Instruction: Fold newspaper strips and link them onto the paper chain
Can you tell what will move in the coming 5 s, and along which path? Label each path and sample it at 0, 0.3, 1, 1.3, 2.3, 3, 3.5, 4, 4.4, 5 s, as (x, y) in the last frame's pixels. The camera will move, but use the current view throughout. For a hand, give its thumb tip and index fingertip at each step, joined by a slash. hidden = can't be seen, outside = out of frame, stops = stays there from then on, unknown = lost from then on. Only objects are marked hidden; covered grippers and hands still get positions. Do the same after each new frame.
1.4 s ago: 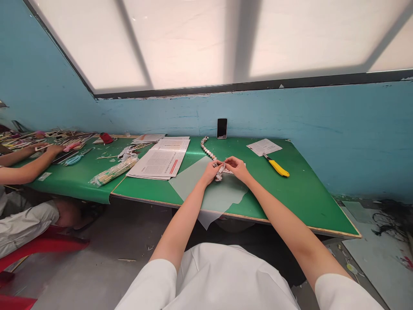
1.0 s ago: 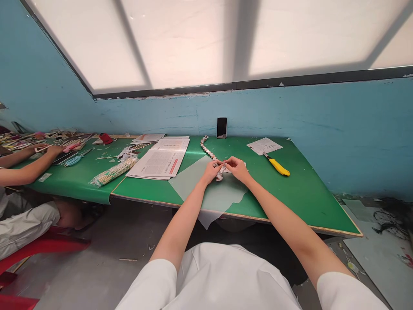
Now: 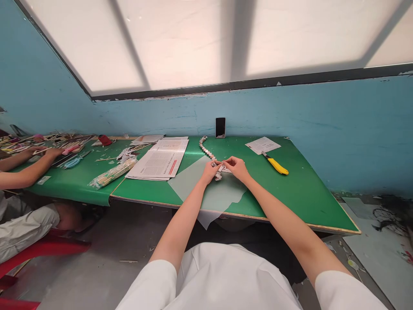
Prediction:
right hand: (223, 162)/(225, 165) (223, 162)/(226, 166) (225, 160)/(229, 164) (226, 159)/(230, 164) (225, 162)/(224, 164) (222, 164)/(222, 164) (227, 159)/(227, 160) (229, 158)/(227, 154) (229, 157)/(227, 156) (232, 155)/(229, 155)

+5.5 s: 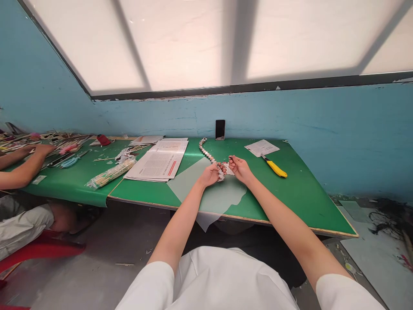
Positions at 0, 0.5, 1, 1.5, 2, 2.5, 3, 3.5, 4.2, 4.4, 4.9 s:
folded newspaper chain: (212, 159) (212, 159) (212, 160) (212, 159) (211, 159) (211, 159) (211, 158) (211, 158) (211, 156) (212, 155) (209, 150)
left hand: (221, 169)/(220, 166) (225, 168)/(224, 164) (225, 165)/(226, 161) (224, 164)/(225, 162) (223, 164)/(222, 164) (224, 164)/(223, 164) (224, 164)/(223, 164) (224, 164)/(223, 164) (226, 159)/(224, 162) (228, 156)/(227, 160) (216, 150)/(215, 155)
right hand: (233, 156)/(230, 158) (231, 157)/(229, 160) (227, 161)/(228, 162) (229, 159)/(227, 162) (228, 161)/(227, 164) (227, 161)/(227, 164) (226, 162)/(226, 165) (226, 163)/(226, 166) (227, 159)/(227, 161) (228, 158)/(227, 159) (243, 149)/(242, 153)

